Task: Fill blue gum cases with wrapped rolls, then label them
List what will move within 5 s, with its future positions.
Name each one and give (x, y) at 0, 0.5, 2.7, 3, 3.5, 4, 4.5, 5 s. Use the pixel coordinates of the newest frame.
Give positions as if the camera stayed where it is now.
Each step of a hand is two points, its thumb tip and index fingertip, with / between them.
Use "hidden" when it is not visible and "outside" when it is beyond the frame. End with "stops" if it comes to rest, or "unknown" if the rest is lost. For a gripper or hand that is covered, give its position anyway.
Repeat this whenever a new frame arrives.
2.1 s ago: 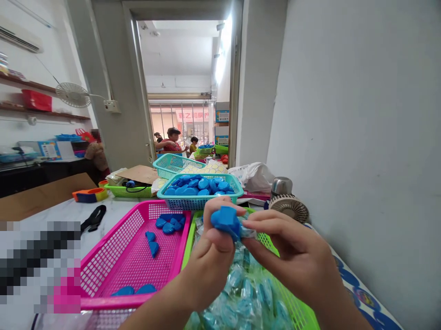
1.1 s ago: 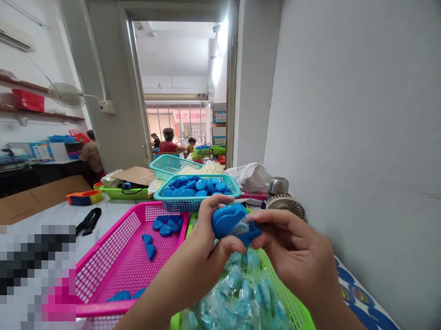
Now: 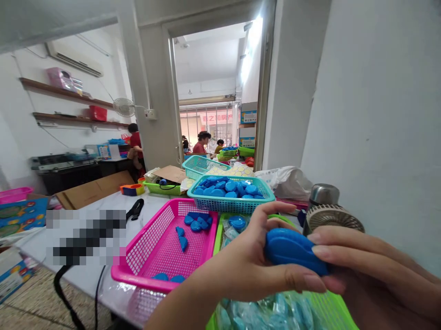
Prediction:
blue plastic gum case: (293, 252) (307, 234) hidden hidden hidden hidden hidden hidden
blue plastic gum case: (181, 237) (181, 237) (181, 246) (210, 206) (306, 209) (306, 217) hidden (287, 214)
teal gum roll in clear wrapper: hidden hidden hidden (263, 240) (303, 227) (301, 220) (300, 224) (283, 225)
left hand: (336, 295)/(295, 211) (316, 263)/(313, 228) (198, 236)/(197, 229) (212, 211)/(208, 200) (298, 221)/(290, 213) (298, 225)/(293, 224) (286, 224)/(268, 200) (243, 210)/(244, 201)
right hand: (320, 264)/(311, 256) (331, 238)/(331, 229) (267, 307)/(248, 275) (255, 241)/(252, 234) (291, 234)/(284, 217) (303, 225)/(298, 224) (308, 231)/(307, 238) (283, 237)/(286, 226)

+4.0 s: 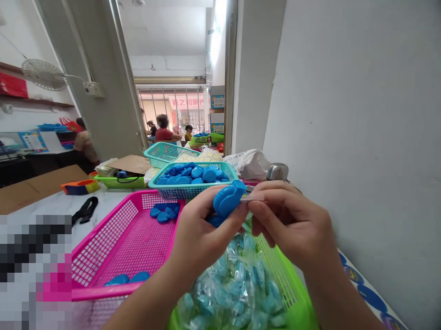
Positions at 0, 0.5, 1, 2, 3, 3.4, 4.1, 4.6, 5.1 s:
teal gum roll in clear wrapper: (249, 199) (248, 203) (232, 207) (228, 225) (236, 211) (235, 220) (233, 219) (235, 216) (238, 214)
left hand: (247, 204)/(243, 203) (229, 208)/(211, 183) (190, 198)/(197, 186) (205, 220)/(215, 197) (212, 195)/(197, 187) (214, 227)/(201, 208) (266, 242)/(224, 211) (237, 215)/(219, 205) (225, 214)/(223, 206)
right hand: (251, 204)/(246, 204) (253, 210)/(254, 216) (233, 218)/(233, 208) (247, 222)/(223, 217) (245, 219)/(241, 204) (253, 216)/(236, 218) (246, 227)/(255, 219) (248, 222)/(235, 218) (242, 226)/(246, 189)

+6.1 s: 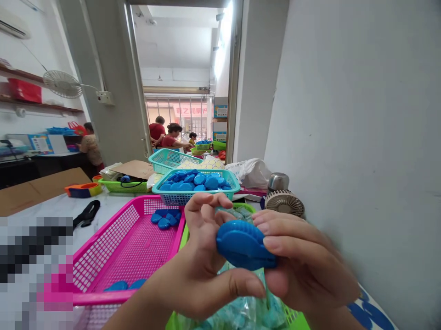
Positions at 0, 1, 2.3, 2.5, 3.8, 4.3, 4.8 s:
blue plastic gum case: (245, 245) (243, 211) hidden hidden hidden hidden hidden
blue plastic gum case: hidden hidden hidden hidden (158, 231) (216, 196) (235, 226)
teal gum roll in clear wrapper: hidden hidden hidden hidden (244, 217) (248, 207) (246, 212)
left hand: (264, 296)/(228, 202) (235, 208)/(241, 207) (169, 230)/(169, 222) (164, 234)/(165, 226) (163, 237)/(161, 233) (241, 203)/(237, 204) (242, 228)/(233, 207)
right hand: (271, 285)/(266, 241) (249, 215)/(250, 189) (225, 297)/(214, 237) (226, 300)/(211, 245) (244, 216)/(242, 204) (256, 216)/(267, 214) (247, 229)/(245, 227)

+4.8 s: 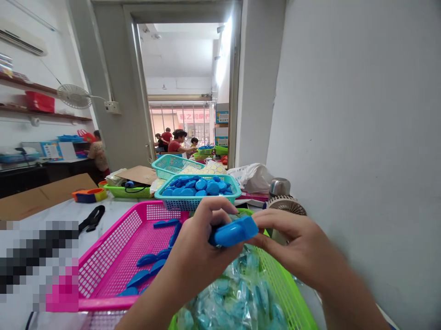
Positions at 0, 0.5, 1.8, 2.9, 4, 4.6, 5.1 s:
blue plastic gum case: (233, 232) (219, 214) (207, 216) (204, 219) (218, 215) (230, 230) (241, 224)
teal gum roll in clear wrapper: (243, 218) (241, 224) (245, 228) (229, 237) (243, 224) hidden hidden
left hand: (240, 233)/(230, 213) (243, 217)/(236, 230) (221, 219)/(224, 198) (210, 243)/(213, 194) (228, 211)/(215, 203) (240, 234)/(230, 201) (255, 248)/(240, 202)
right hand: (244, 234)/(242, 233) (244, 222)/(244, 228) (245, 243)/(252, 226) (244, 246)/(220, 242) (246, 232)/(252, 208) (248, 240)/(247, 218) (258, 226)/(256, 222)

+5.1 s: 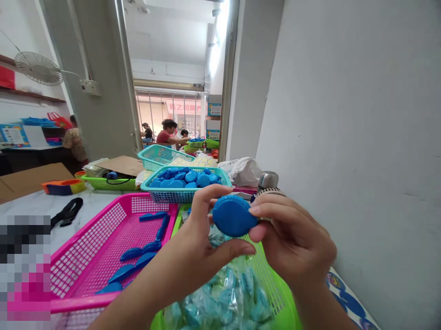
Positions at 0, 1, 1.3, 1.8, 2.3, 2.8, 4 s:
blue plastic gum case: (234, 215) (235, 198) (247, 217) (228, 175) hidden hidden hidden
blue plastic gum case: (133, 267) hidden hidden hidden (132, 268) (127, 263) (240, 236)
left hand: (248, 239)/(234, 192) (233, 180)/(232, 214) (255, 200)/(248, 201) (238, 177)/(226, 185) (144, 261)/(142, 255) (144, 260)/(142, 252) (233, 215)/(244, 209)
right hand: (250, 217)/(250, 213) (249, 209)/(240, 187) (261, 218)/(256, 204) (256, 222)/(259, 239) (218, 325)/(190, 266) (208, 296)/(199, 305) (253, 198)/(255, 218)

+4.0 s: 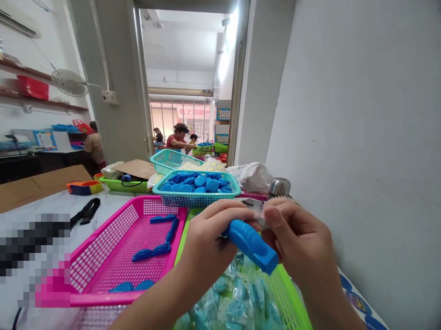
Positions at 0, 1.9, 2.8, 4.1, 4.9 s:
blue plastic gum case: (251, 245) hidden (235, 225) (252, 254) (263, 222)
teal gum roll in clear wrapper: (256, 212) (240, 230) (247, 234) hidden hidden
right hand: (265, 207)/(266, 227) (252, 234)/(242, 227) (264, 236)/(251, 237) (273, 287)/(270, 254) (281, 229)/(282, 221)

